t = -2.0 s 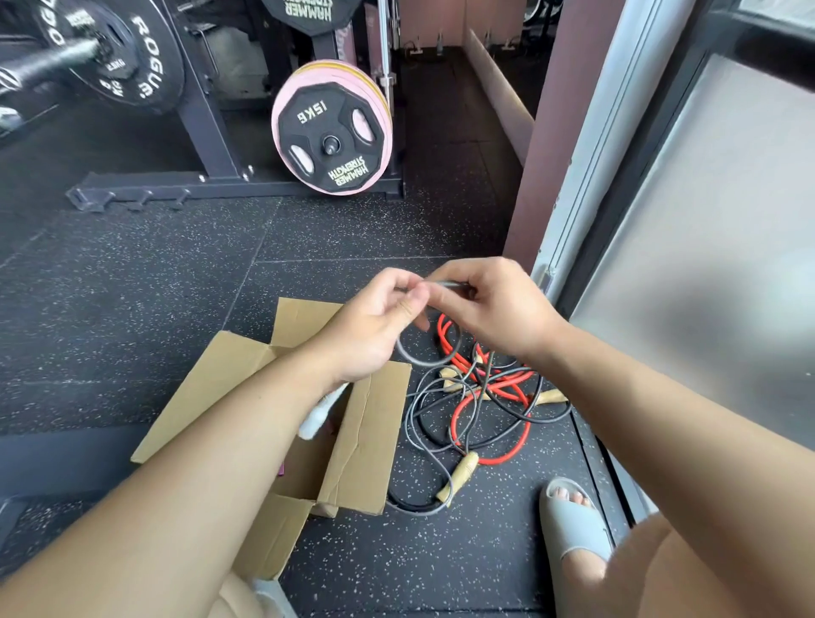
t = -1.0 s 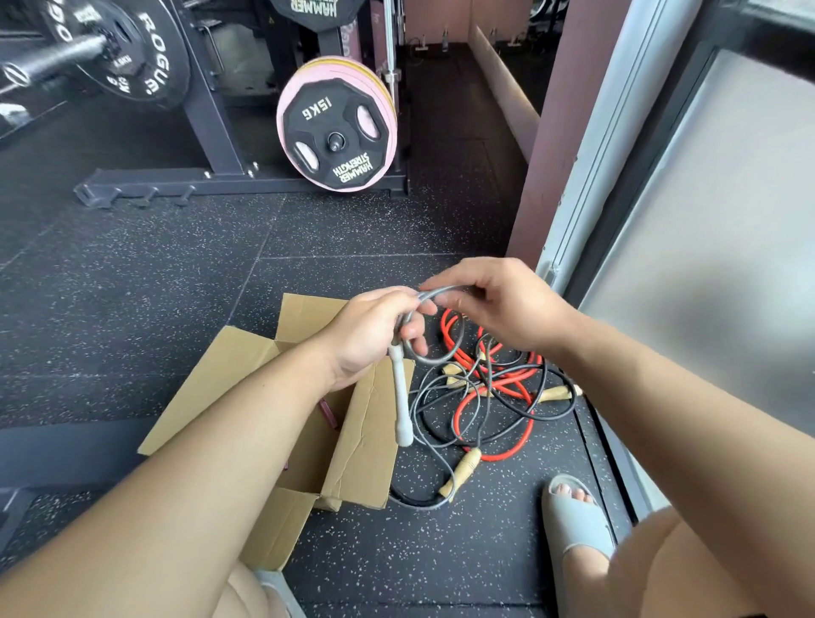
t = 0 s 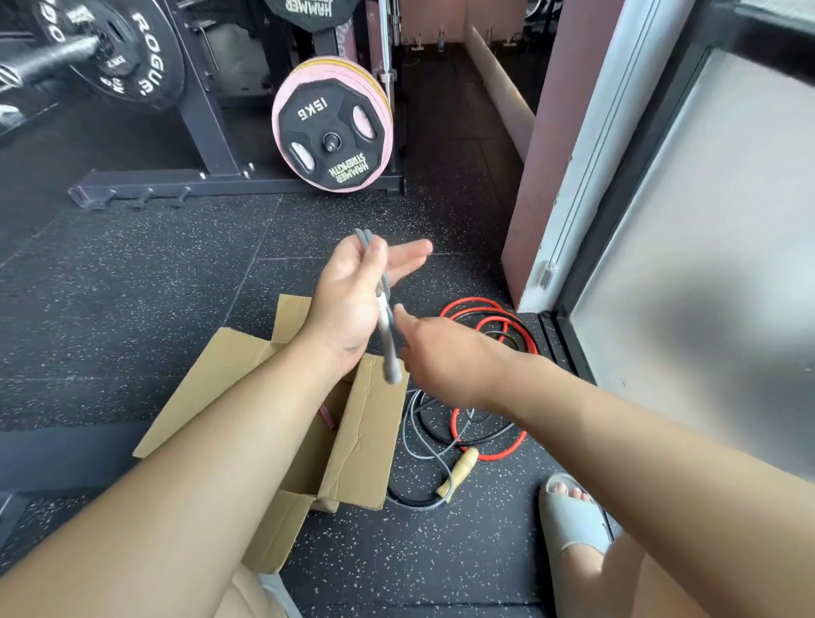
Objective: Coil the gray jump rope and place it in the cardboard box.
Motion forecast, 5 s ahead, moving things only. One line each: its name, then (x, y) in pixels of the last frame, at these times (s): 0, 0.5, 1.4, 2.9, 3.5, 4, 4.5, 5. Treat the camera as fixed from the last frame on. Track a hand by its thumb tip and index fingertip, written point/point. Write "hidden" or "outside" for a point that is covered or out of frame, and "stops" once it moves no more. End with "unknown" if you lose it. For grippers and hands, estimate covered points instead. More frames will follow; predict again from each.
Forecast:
gray jump rope with white handle: (383, 299) (419, 337) (421, 312) (402, 324) (431, 328) (434, 327) (384, 259) (387, 279)
left hand: (384, 244)/(393, 254) (422, 277)/(423, 315) (415, 260)/(414, 297) (410, 253)/(407, 304) (422, 274)/(459, 309) (416, 254)/(422, 296) (350, 236)/(358, 238) (396, 280)/(390, 302)
right hand: (402, 349)/(398, 326) (415, 304)/(423, 281) (428, 258)/(441, 288) (425, 279)/(423, 285) (424, 271)/(433, 287) (429, 252)/(429, 276) (432, 316)/(418, 313) (409, 316)/(417, 309)

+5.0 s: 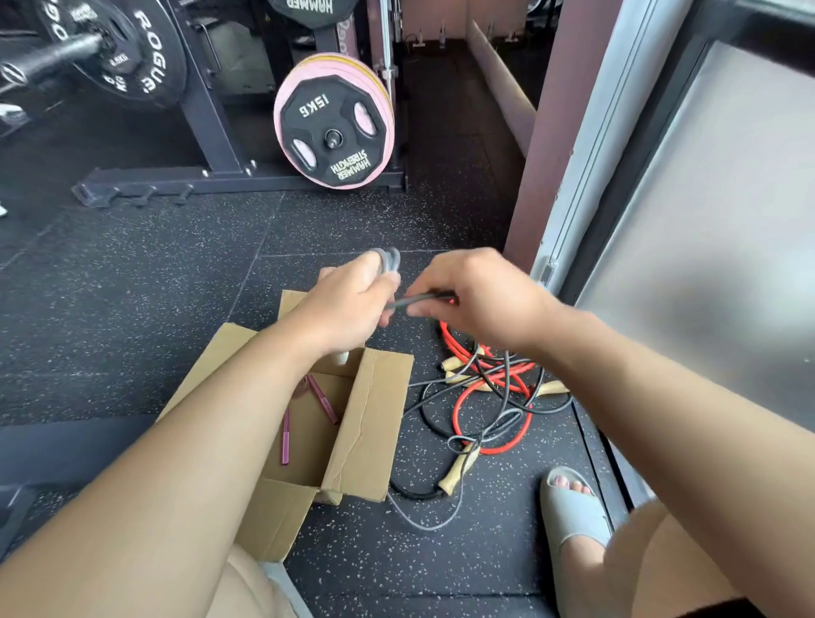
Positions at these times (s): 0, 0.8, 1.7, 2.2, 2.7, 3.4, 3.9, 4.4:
gray jump rope with white handle: (388, 270) (429, 323) (394, 293) (391, 311) (367, 360) (378, 261) (400, 297) (414, 290)
left hand: (398, 271)/(392, 294) (431, 276)/(427, 298) (377, 265)/(393, 276) (376, 249)/(406, 293) (390, 294)/(378, 343) (347, 222)/(369, 243) (405, 272)/(402, 306) (389, 233)/(413, 280)
right hand: (411, 307)/(419, 300) (423, 300)/(415, 304) (445, 329)/(464, 332) (462, 278)/(450, 283) (498, 254)/(480, 264) (448, 310)/(449, 322) (412, 303)/(407, 300) (418, 300)/(402, 289)

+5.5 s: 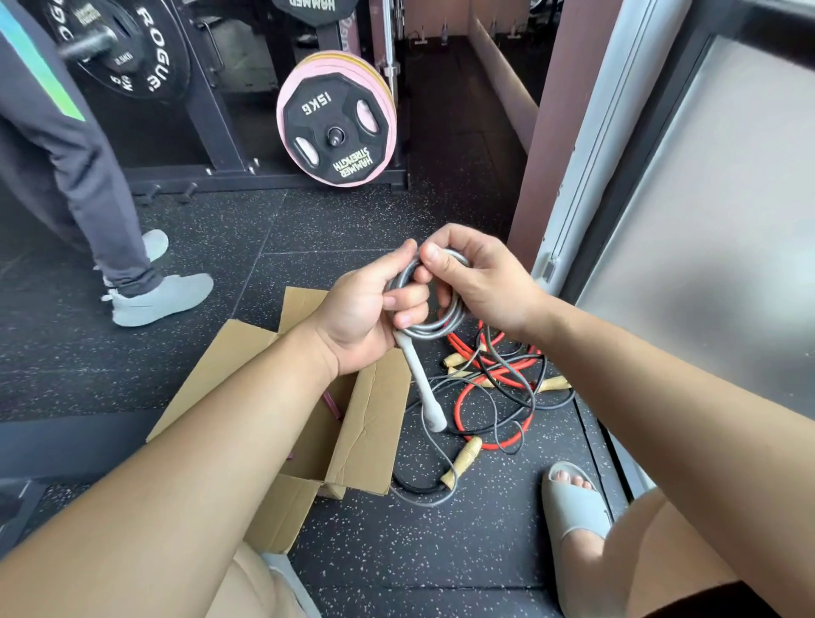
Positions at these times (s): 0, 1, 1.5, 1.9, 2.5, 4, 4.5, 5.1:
gray jump rope with white handle: (429, 303) (366, 253) (425, 337) (423, 311) (453, 336) (370, 256) (395, 296) (371, 254)
left hand: (413, 241)/(420, 278) (348, 220)/(370, 231) (422, 284)/(415, 323) (408, 247)/(417, 301) (442, 286)/(440, 307) (374, 230)/(383, 234) (385, 256)/(391, 272) (382, 238)/(392, 247)
right hand: (423, 249)/(425, 264) (399, 330)/(387, 322) (406, 315)/(422, 289) (417, 294)/(405, 294) (414, 263)/(429, 285) (430, 333)/(404, 320) (486, 266)/(467, 256) (415, 324)/(389, 312)

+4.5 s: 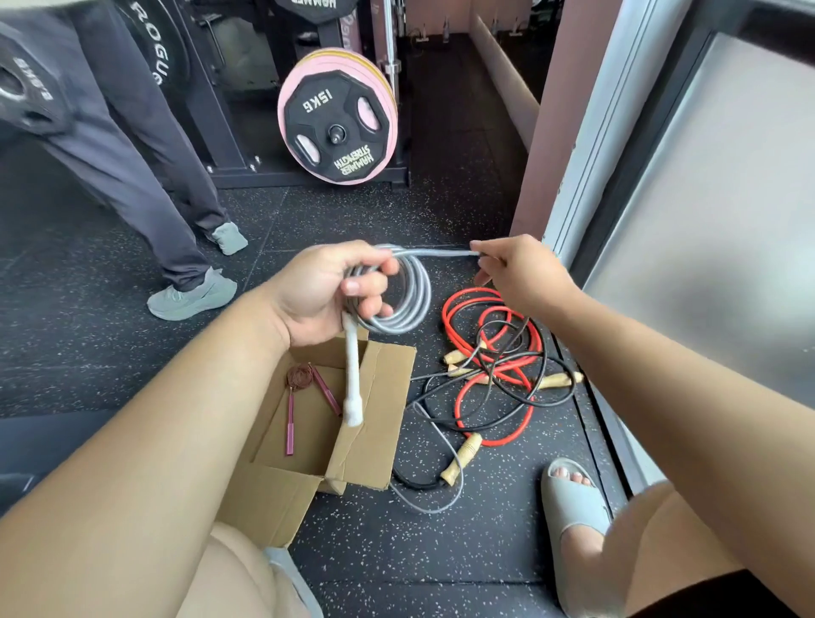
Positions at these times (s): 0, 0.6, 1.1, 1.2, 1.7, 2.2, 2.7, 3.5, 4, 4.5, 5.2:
gray jump rope with white handle: (395, 292) (371, 250) (404, 301) (404, 316) (423, 301) (434, 315) (431, 288) (343, 226) (399, 294) (418, 299) (423, 272)
left hand: (385, 251)/(391, 267) (382, 233)/(391, 243) (416, 286)/(409, 308) (423, 282)/(413, 306) (412, 254)/(426, 285) (411, 311)/(443, 299) (410, 247)/(425, 271) (345, 204)/(351, 201) (409, 289)/(406, 298) (412, 261)/(413, 282) (394, 231)/(406, 255)
right hand: (485, 262)/(467, 252) (414, 319)/(388, 308) (425, 300)/(423, 281) (427, 289)/(427, 276) (411, 269)/(411, 269) (416, 269)/(397, 266) (458, 241)/(425, 247) (429, 328)/(398, 302) (418, 300)/(429, 284) (419, 279)/(406, 272) (450, 245)/(425, 253)

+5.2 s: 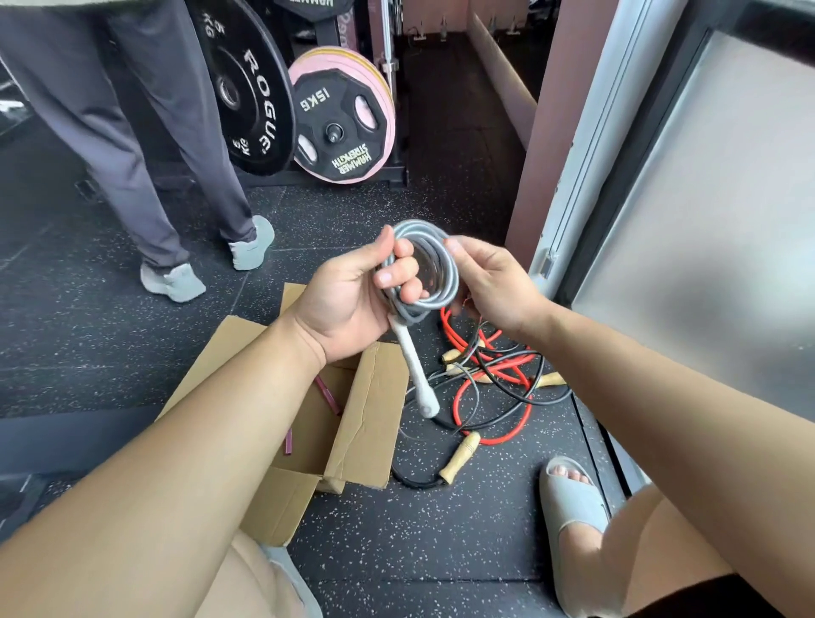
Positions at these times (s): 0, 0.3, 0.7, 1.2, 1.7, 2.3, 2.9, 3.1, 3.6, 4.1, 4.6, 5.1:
gray jump rope with white handle: (420, 270) (391, 247) (372, 233) (408, 311) (402, 280) (423, 282) (354, 222) (368, 230) (374, 236) (422, 323) (432, 316) (364, 231)
left hand: (391, 229)/(403, 253) (368, 211)/(382, 224) (393, 234)/(390, 236) (435, 287)/(430, 311) (390, 241)/(393, 266) (395, 219)/(398, 272) (303, 176)/(331, 196) (312, 179)/(342, 201) (394, 233)/(393, 248) (430, 250)/(422, 294) (413, 245)/(425, 293) (340, 197)/(364, 211)
right hand: (447, 243)/(423, 251) (424, 300)/(410, 295) (396, 319)/(404, 322) (412, 322)/(434, 284) (417, 302)/(410, 290) (425, 269)/(419, 262) (452, 261)/(441, 243) (435, 280)/(417, 261) (392, 311)/(411, 308) (411, 272)/(425, 250) (436, 252)/(436, 276) (445, 290)/(431, 292)

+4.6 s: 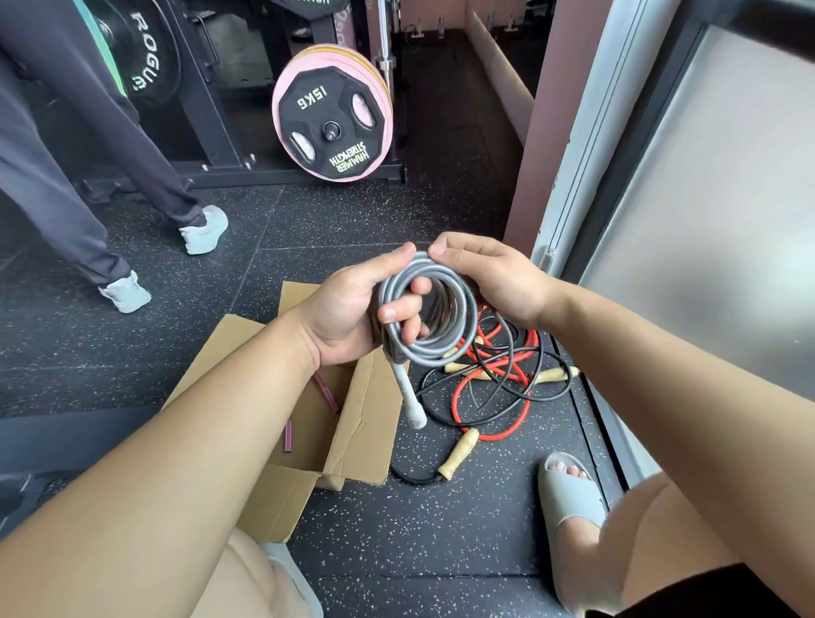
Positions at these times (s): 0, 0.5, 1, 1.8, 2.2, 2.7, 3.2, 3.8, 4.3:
gray jump rope with white handle: (428, 312) (359, 227) (398, 270) (423, 297) (382, 241) (400, 289) (432, 311) (417, 286) (425, 303)
left hand: (408, 241)/(420, 288) (335, 194)/(359, 207) (420, 268)/(420, 285) (404, 234)/(407, 275) (340, 203)/(372, 226) (418, 266)/(429, 297) (428, 262)/(429, 294) (412, 257)/(413, 275) (417, 278)/(415, 286)
right hand: (432, 248)/(432, 272) (441, 286)/(427, 288) (405, 299)/(415, 286) (452, 241)/(467, 273) (438, 294)/(436, 290) (394, 325)/(428, 302) (439, 228)/(442, 277) (421, 252)/(411, 279) (432, 252)/(417, 261)

